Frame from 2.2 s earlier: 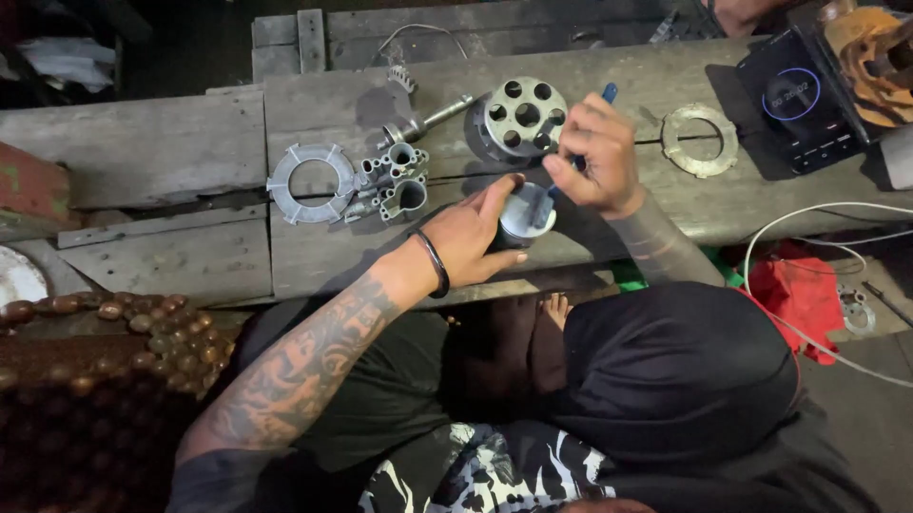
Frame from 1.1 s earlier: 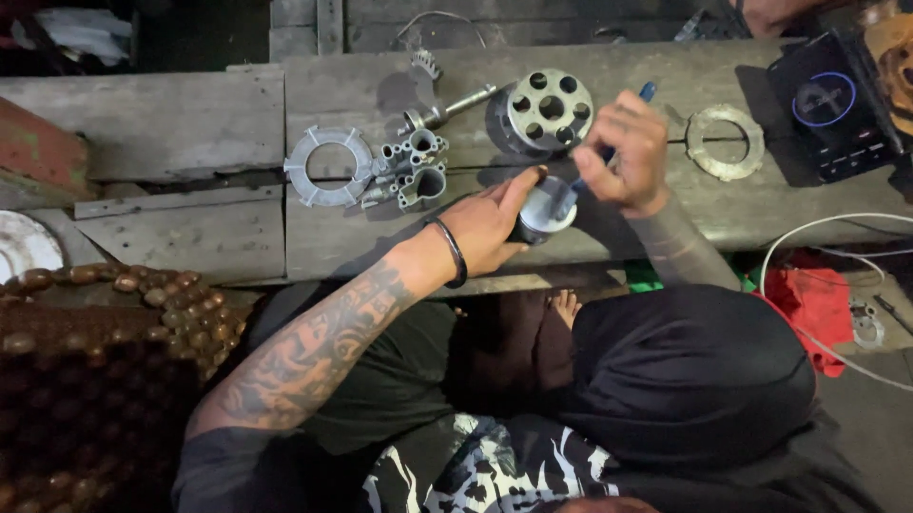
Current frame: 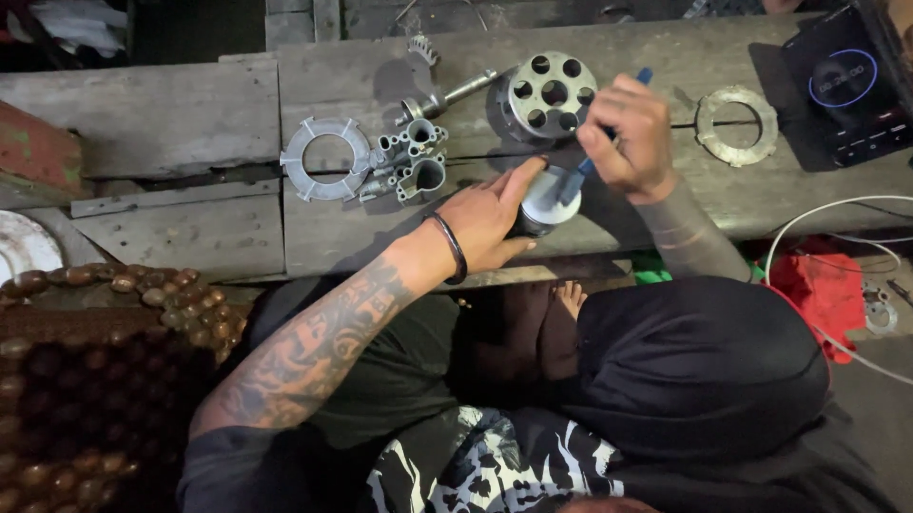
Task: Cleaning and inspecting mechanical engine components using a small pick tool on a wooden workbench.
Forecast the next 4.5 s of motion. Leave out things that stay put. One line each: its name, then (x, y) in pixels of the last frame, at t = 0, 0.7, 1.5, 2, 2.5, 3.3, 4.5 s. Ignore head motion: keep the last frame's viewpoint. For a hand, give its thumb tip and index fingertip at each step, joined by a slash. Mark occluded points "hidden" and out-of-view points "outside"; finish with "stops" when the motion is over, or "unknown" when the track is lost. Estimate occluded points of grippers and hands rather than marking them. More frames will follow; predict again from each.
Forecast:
blue-handled brush: (603, 137) (606, 155) (617, 148) (621, 143) (628, 141) (627, 143) (621, 146)
right hand: (586, 131)/(595, 145) (588, 169)/(602, 164) (606, 157)/(617, 158) (607, 146)/(620, 154) (609, 144)/(630, 148) (613, 142)/(632, 154) (612, 132)/(624, 160)

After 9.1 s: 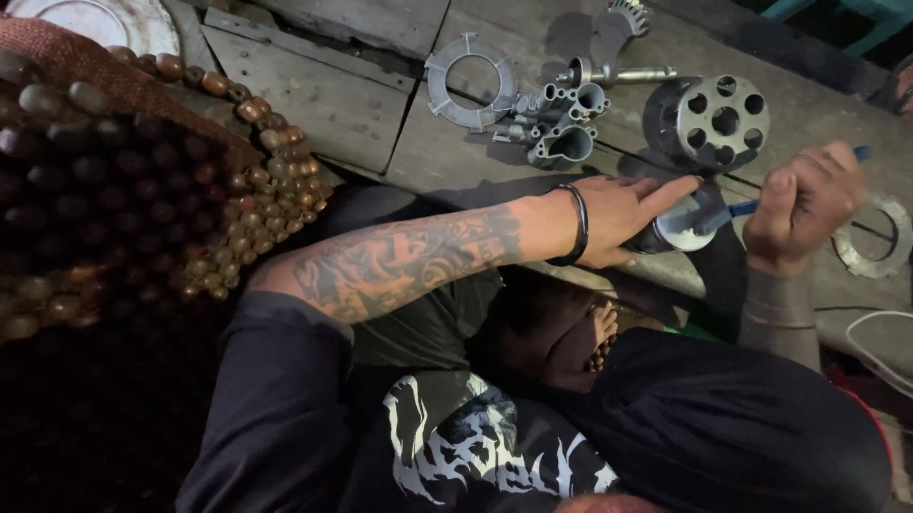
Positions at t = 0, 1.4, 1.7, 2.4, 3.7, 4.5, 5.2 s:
right hand: (785, 170)/(771, 203) (778, 176)/(761, 206) (788, 175)/(766, 203) (787, 181)/(761, 207) (782, 188)/(760, 211) (781, 182)/(765, 207) (800, 187)/(776, 206)

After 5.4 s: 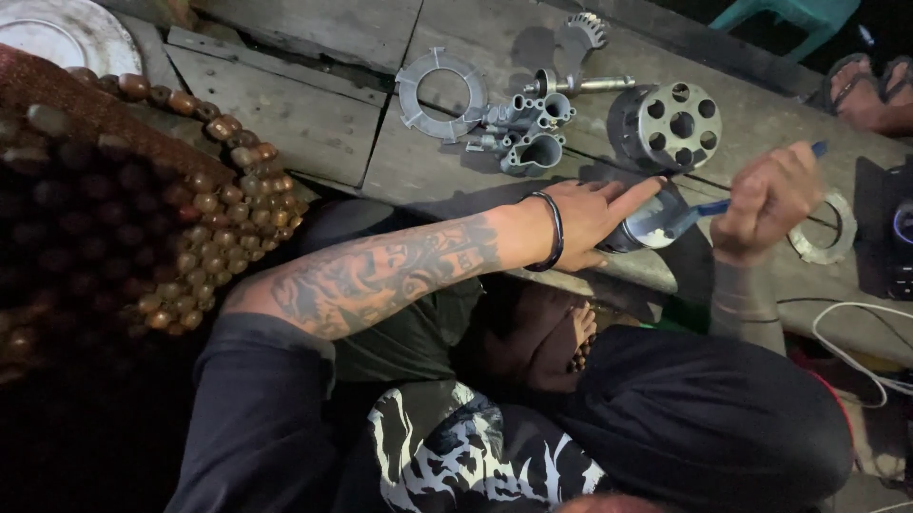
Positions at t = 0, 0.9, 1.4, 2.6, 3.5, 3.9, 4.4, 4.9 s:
blue-handled brush: (746, 191) (745, 198) (750, 188) (736, 190) (730, 202) (737, 190) (727, 197) (731, 200)
right hand: (760, 176)/(739, 196) (764, 186)/(735, 205) (771, 173)/(739, 193) (756, 178)/(725, 195) (740, 195)/(715, 206) (753, 184)/(723, 193) (750, 173)/(719, 201) (749, 180)/(719, 203)

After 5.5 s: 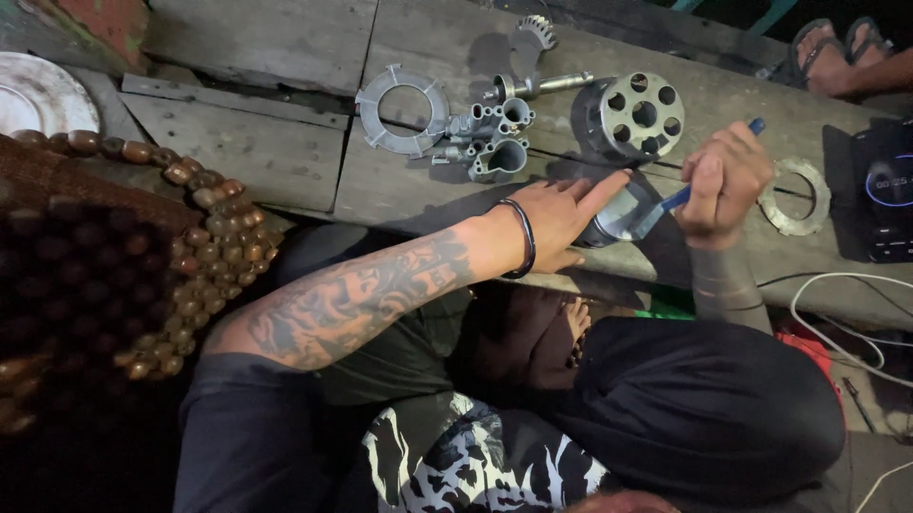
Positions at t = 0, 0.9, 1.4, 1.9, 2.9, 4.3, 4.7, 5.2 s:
right hand: (715, 156)/(685, 181) (669, 185)/(683, 182) (677, 177)/(683, 182) (682, 170)/(687, 184) (686, 160)/(697, 178) (696, 158)/(703, 175) (664, 188)/(685, 179) (667, 180)/(689, 186)

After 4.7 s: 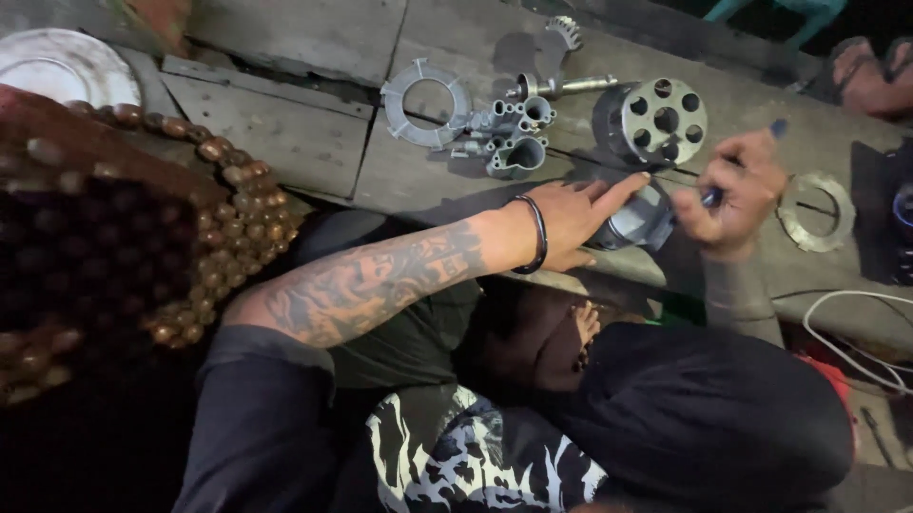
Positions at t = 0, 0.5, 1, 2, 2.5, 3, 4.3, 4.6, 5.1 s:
blue-handled brush: (718, 187) (725, 181) (739, 172) (730, 178) (719, 179) (718, 170) (726, 177) (721, 177) (726, 185)
right hand: (679, 195)/(702, 188) (683, 187)/(706, 195) (709, 166)/(715, 179) (693, 177)/(710, 195) (677, 184)/(696, 197) (674, 163)/(705, 189) (688, 172)/(709, 199) (682, 174)/(705, 199) (697, 183)/(711, 208)

